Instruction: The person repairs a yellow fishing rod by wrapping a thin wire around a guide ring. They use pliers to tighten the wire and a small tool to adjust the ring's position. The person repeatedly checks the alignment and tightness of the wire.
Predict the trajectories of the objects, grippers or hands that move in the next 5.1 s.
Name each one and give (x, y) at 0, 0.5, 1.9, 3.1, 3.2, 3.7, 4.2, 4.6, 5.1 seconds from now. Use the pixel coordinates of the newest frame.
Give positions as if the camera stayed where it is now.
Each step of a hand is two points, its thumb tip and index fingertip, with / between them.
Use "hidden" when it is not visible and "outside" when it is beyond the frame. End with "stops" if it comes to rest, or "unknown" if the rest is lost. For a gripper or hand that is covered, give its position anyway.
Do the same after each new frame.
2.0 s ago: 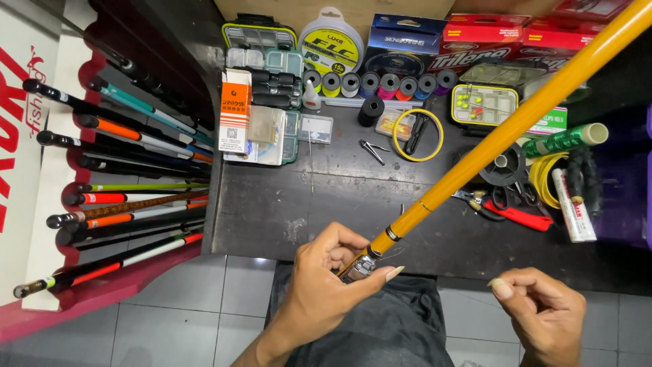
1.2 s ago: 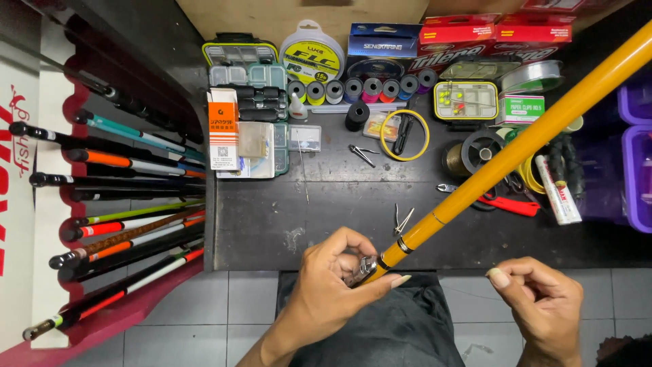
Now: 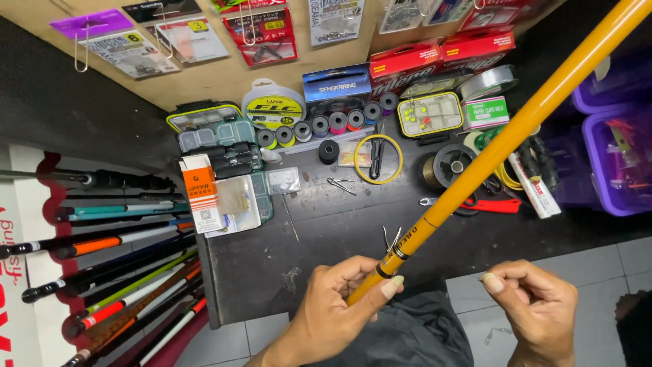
yellow fishing rod: (491, 157) (502, 169) (501, 203) (499, 217) (496, 211) (499, 219) (499, 208) (493, 204) (489, 205)
thin dark wrapping thread: (453, 279) (466, 290) (466, 302) (464, 309) (464, 311) (462, 307) (460, 308) (456, 303) (459, 298)
left hand: (397, 286)/(393, 285) (420, 309)/(397, 290) (415, 331)/(397, 314) (416, 334)/(396, 310) (413, 325)/(388, 309) (420, 338)/(407, 305) (424, 342)/(414, 326) (427, 338)/(397, 314) (425, 342)/(401, 319)
right hand: (486, 276)/(487, 279) (499, 288)/(499, 292) (498, 300)/(498, 301) (497, 315)/(497, 316) (496, 317)/(498, 318) (494, 313)/(494, 315) (488, 315)/(487, 315) (484, 313)/(479, 307) (492, 305)/(490, 303)

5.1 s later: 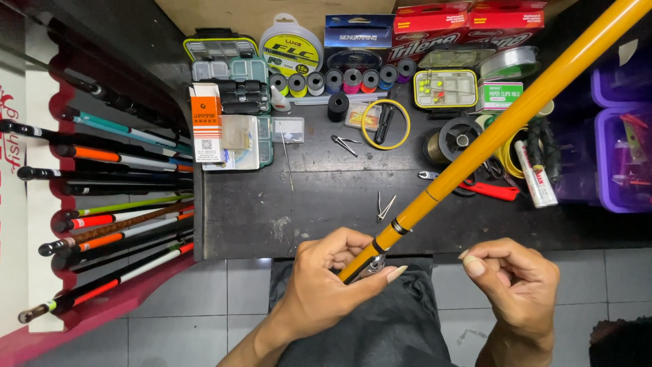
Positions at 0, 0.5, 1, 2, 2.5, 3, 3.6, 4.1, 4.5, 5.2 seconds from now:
yellow fishing rod: (485, 145) (487, 144) (496, 153) (497, 153) (498, 161) (501, 166) (472, 145) (481, 146) (471, 143) (482, 151)
left hand: (397, 273)/(378, 252) (390, 267)/(388, 250) (390, 270)/(378, 253) (386, 272)/(378, 257) (383, 274)/(388, 252) (392, 275)/(370, 255) (387, 264)/(385, 246) (391, 269)/(375, 254) (393, 271)/(366, 247) (386, 275)/(376, 256)
right hand: (469, 261)/(468, 260) (465, 260)/(464, 259) (462, 265)/(461, 266) (459, 270)/(459, 269) (460, 268)/(460, 270) (461, 269)/(461, 270) (477, 269)/(476, 268) (477, 267)/(476, 267) stops

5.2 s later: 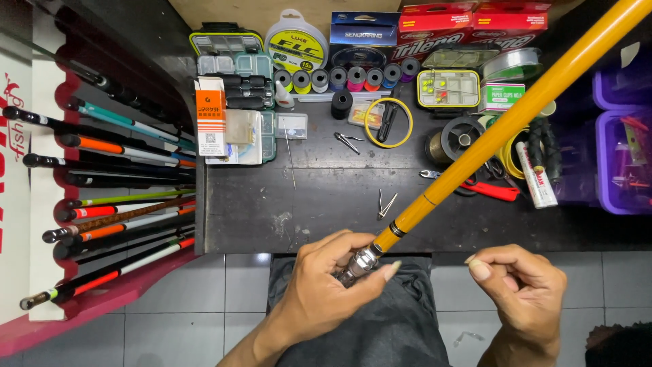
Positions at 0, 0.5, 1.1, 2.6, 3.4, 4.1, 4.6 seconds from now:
yellow fishing rod: (487, 146) (500, 150) (500, 150) (509, 182) (503, 168) (504, 169) (506, 178)
left hand: (389, 268)/(380, 249) (391, 267)/(364, 255) (392, 267)/(364, 248) (407, 284)/(387, 264) (407, 280)/(381, 256) (403, 280)/(383, 253) (402, 284)/(391, 258)
right hand: (474, 264)/(473, 264) (471, 267)/(470, 266) (474, 268)/(473, 267) (472, 267)/(470, 266) (447, 282)/(447, 282) (472, 275)/(469, 271) (468, 270)/(466, 266)

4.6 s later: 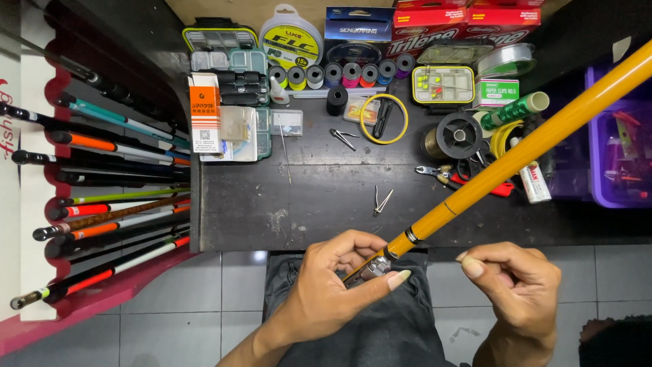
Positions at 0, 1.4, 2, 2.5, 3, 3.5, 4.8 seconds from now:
yellow fishing rod: (501, 170) (488, 144) (488, 147) (485, 136) (503, 142) (506, 148) (501, 137)
thin dark wrapping thread: (440, 254) (444, 257) (445, 264) (452, 274) (425, 268) (439, 260) (441, 261)
left hand: (399, 278)/(388, 252) (401, 274)/(390, 258) (401, 236)/(408, 274) (406, 230)/(394, 274) (403, 245)/(398, 279) (402, 268)/(394, 232) (410, 270)/(385, 240)
right hand: (464, 263)/(462, 260) (475, 267)/(472, 263) (472, 268)/(469, 266) (477, 283)/(475, 278) (445, 289)/(441, 285) (469, 273)/(466, 269) (471, 272)/(468, 269)

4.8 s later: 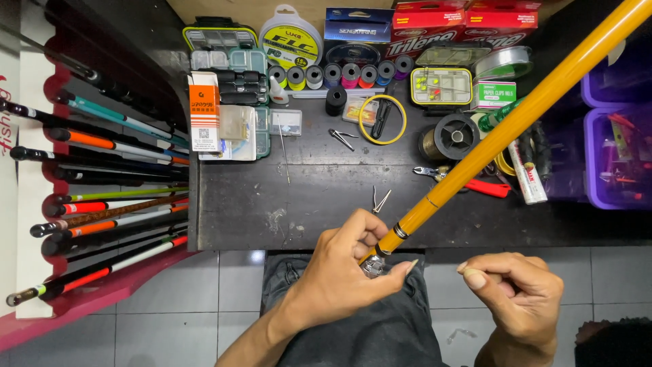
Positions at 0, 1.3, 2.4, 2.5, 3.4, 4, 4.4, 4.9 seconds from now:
yellow fishing rod: (498, 138) (493, 144) (500, 153) (501, 152) (499, 167) (497, 168) (500, 171) (500, 181)
thin dark wrapping thread: (438, 261) (445, 265) (448, 268) (450, 272) (449, 268) (450, 274) (449, 268) (447, 264)
left hand: (408, 269)/(383, 239) (401, 260)/(393, 252) (403, 262)/(394, 251) (403, 260)/(396, 248) (405, 264)/(381, 253) (406, 271)/(388, 249) (407, 271)/(392, 257) (410, 287)/(385, 254)
right hand: (468, 271)/(465, 269) (477, 274)/(480, 267) (479, 275)/(482, 266) (480, 275)/(482, 266) (481, 275)/(484, 266) (480, 276)/(484, 268) (475, 274)/(479, 263) (471, 273)/(475, 262)

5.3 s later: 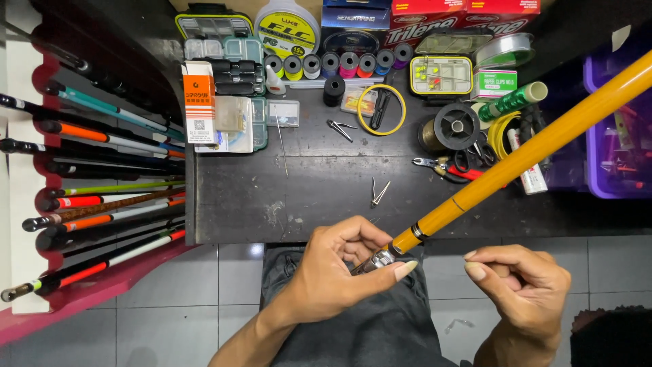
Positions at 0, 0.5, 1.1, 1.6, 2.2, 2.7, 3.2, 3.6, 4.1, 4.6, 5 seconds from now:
yellow fishing rod: (506, 170) (505, 168) (504, 169) (502, 170) (498, 149) (497, 156) (479, 138) (485, 144) (488, 141) (497, 145) (499, 154)
thin dark wrapping thread: (446, 255) (443, 255) (443, 252) (443, 255) (450, 256) (459, 266) (473, 262) (452, 251) (450, 249) (455, 262) (450, 254)
left hand: (407, 269)/(389, 250) (406, 266)/(397, 246) (403, 264)/(398, 244) (402, 261)/(385, 236) (398, 255)/(371, 238) (400, 259)/(380, 243) (392, 244)/(370, 231) (394, 247)/(378, 231) (390, 245)/(400, 242) (407, 267)/(384, 248) (406, 269)/(402, 252)
right hand: (467, 264)/(472, 253) (465, 261)/(469, 252) (473, 261)/(469, 255) (472, 262)/(471, 255) (484, 266)/(483, 259) (482, 269)/(487, 260) (494, 280)/(500, 269) (477, 258)/(484, 247) (472, 255)/(480, 245) (472, 258)/(479, 249) (471, 260)/(479, 250)

